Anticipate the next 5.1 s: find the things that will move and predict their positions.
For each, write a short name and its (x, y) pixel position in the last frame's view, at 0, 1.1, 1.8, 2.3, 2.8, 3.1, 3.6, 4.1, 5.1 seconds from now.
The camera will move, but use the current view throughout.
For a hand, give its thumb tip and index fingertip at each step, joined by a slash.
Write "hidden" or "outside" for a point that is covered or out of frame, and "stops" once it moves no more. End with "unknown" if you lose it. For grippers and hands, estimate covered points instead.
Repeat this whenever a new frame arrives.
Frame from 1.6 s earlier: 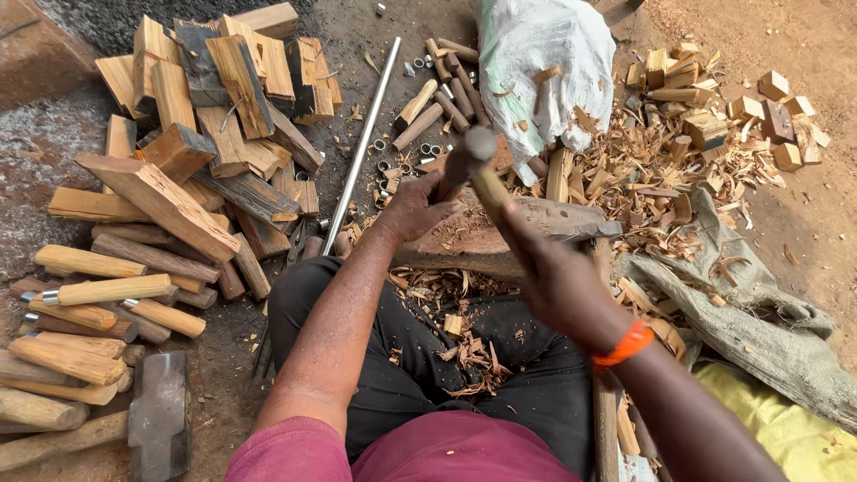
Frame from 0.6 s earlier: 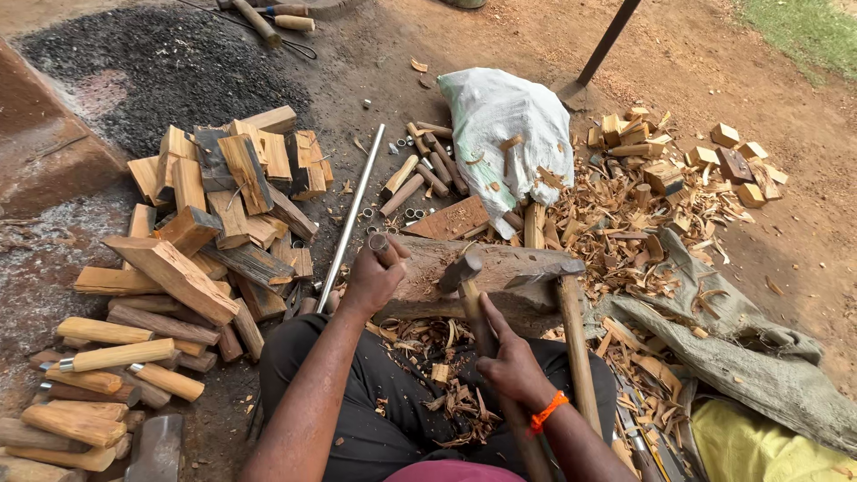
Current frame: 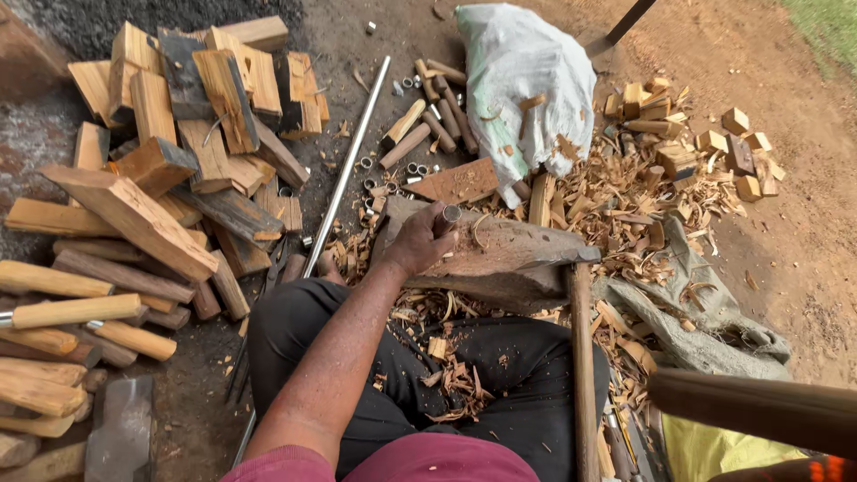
short brown wooden handle with metal ferrule: (445, 221) (441, 222) (440, 222) (438, 224) (433, 293) (430, 289) (434, 287) (432, 286) (426, 289)
small sledge hammer with wooden handle: (757, 408) (567, 240) (530, 253) (514, 271) (507, 290) (476, 291) (476, 280) (473, 283) (469, 287)
left hand: (450, 238)/(447, 225) (448, 239)/(447, 227) (446, 238)/(445, 224) (452, 237)/(446, 222) (448, 279)/(446, 287) (445, 275)/(443, 283) (444, 276)/(446, 278) (451, 274)/(444, 277) (424, 275)/(438, 275)
right hand: (772, 388)/outside (544, 300)/(581, 213) (519, 298)/(528, 220) (513, 312)/(524, 241) (491, 315)/(508, 247) (466, 310)/(470, 244) (464, 303)/(464, 239) (468, 303)/(464, 237) (460, 306)/(454, 242)

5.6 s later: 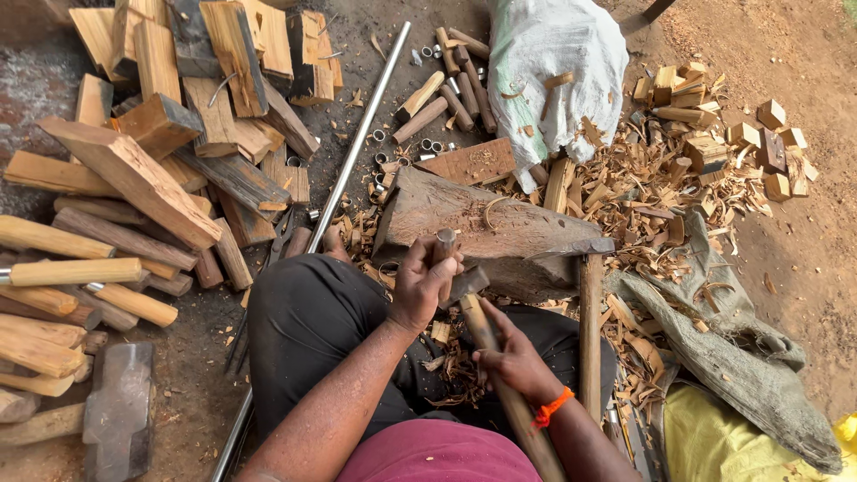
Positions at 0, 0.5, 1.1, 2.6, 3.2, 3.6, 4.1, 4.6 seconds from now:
short brown wooden handle with metal ferrule: (443, 254) (461, 215) (479, 253) (413, 232) (449, 180) (443, 189) (442, 201) (438, 202)
hand axe with wooden handle: (591, 315) (591, 315) (606, 317) (577, 311) (524, 314) (528, 287) (514, 208) (498, 206)
left hand: (449, 260)/(451, 247) (479, 229)/(462, 194) (497, 255)/(495, 226) (410, 241)/(415, 207) (467, 190)/(456, 155) (448, 162)/(459, 171) (450, 165)/(453, 181) (452, 164)/(450, 176)
right hand: (475, 360)/(481, 300) (461, 360)/(470, 306) (577, 333)/(615, 300) (560, 323)/(562, 268) (519, 343)/(512, 297) (533, 332)/(532, 270) (514, 271)/(535, 190) (503, 266)/(525, 187)

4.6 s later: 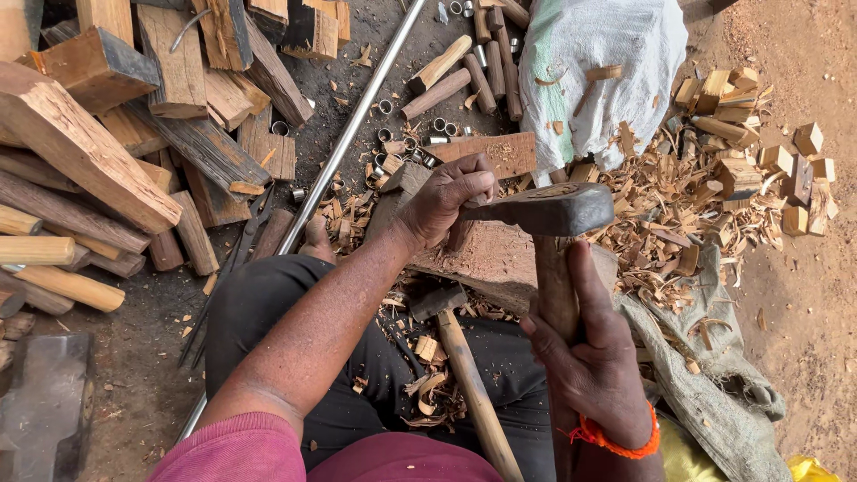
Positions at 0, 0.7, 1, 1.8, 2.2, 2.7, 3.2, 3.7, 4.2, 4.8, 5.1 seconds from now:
short brown wooden handle with metal ferrule: (462, 221) (462, 223) (461, 224) (469, 219) (467, 215) (459, 208) (447, 208) (449, 205) (457, 205) (451, 197) (451, 199)
hand axe with wooden handle: (557, 288) (540, 293) (571, 296) (585, 300) (567, 291) (558, 298) (573, 303) (522, 297) (515, 299) (520, 305) (548, 298)
left hand: (489, 180)/(483, 192) (490, 179)/(482, 193) (488, 180)/(481, 193) (495, 185)/(482, 184) (493, 185)/(477, 186) (459, 144)/(483, 172) (469, 157)/(467, 167) (478, 159)/(469, 168) (483, 157)/(468, 167) (471, 142)/(461, 156) (480, 149)/(469, 158)
right hand: (530, 329)/(582, 245) (530, 333)/(567, 252) (541, 336)/(589, 254) (551, 344)/(598, 263) (535, 329)/(575, 246) (542, 322)/(576, 256) (547, 354)/(586, 268) (525, 359)/(529, 285) (522, 360)/(518, 292) (518, 364)/(526, 290) (538, 359)/(563, 284)

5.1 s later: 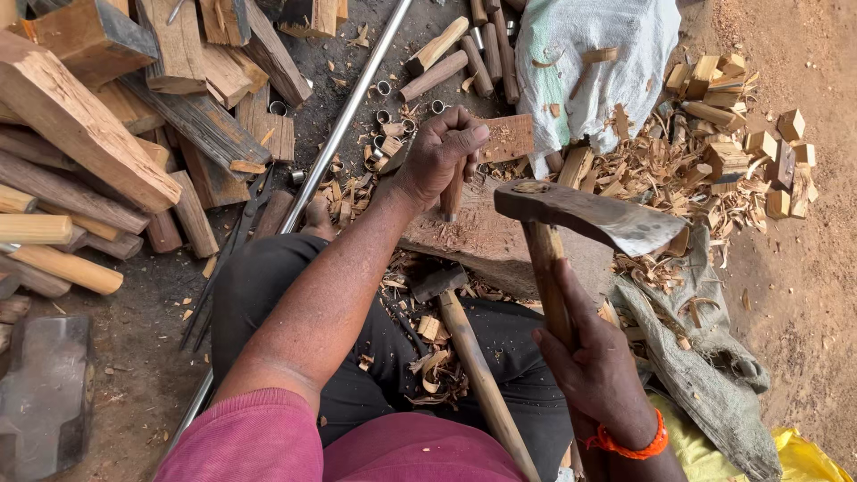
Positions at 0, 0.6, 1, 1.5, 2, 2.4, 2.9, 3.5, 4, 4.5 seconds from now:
short brown wooden handle with metal ferrule: (454, 181) (456, 180) (462, 171) (465, 184) (478, 256) (467, 267) stops
hand axe with wooden handle: (552, 278) (511, 285) (507, 284) (504, 297) (577, 293) (521, 288) (533, 296) (510, 288) (530, 291) (537, 290)
left hand: (485, 129)/(473, 139) (482, 122)/(473, 137) (495, 130)/(473, 132) (484, 134)/(470, 132) (480, 273)/(459, 252) (456, 262)/(462, 268) (458, 258)/(472, 272) (458, 254)/(478, 272) (464, 247)/(469, 267) (458, 250)/(480, 275)
right hand: (541, 339)/(567, 264) (510, 345)/(512, 270) (508, 341)/(514, 272) (512, 347)/(524, 275) (583, 352)/(625, 295) (535, 340)/(558, 282) (533, 347)/(560, 295) (530, 335)/(542, 280) (531, 335)/(554, 279) (530, 335)/(557, 285)

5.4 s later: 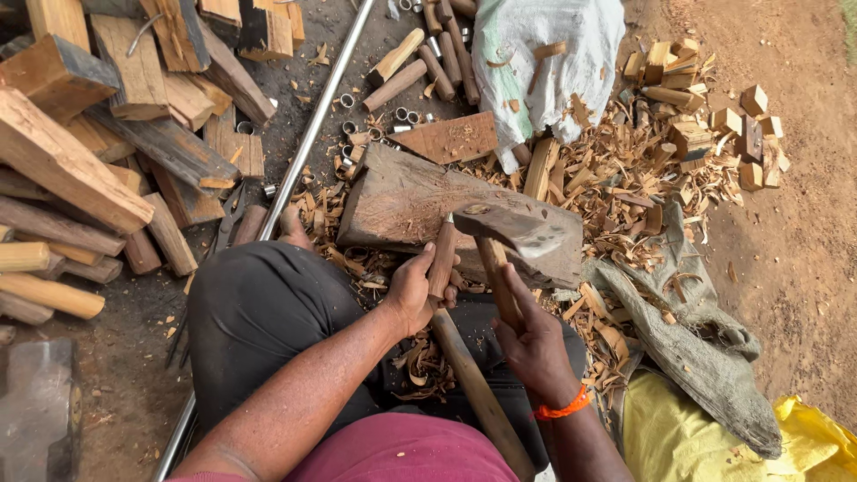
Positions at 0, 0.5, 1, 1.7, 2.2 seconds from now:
short brown wooden handle with metal ferrule: (441, 258) (460, 265) (465, 274) (480, 290) (442, 320)
left hand: (427, 243)/(455, 261) (464, 278)/(457, 273) (471, 288)/(461, 277) (484, 310)/(479, 280) (453, 342)/(469, 282)
right hand: (497, 321)/(510, 267) (502, 293)/(520, 260) (491, 279)/(500, 277) (508, 289)/(507, 294) (630, 305)/(658, 289)

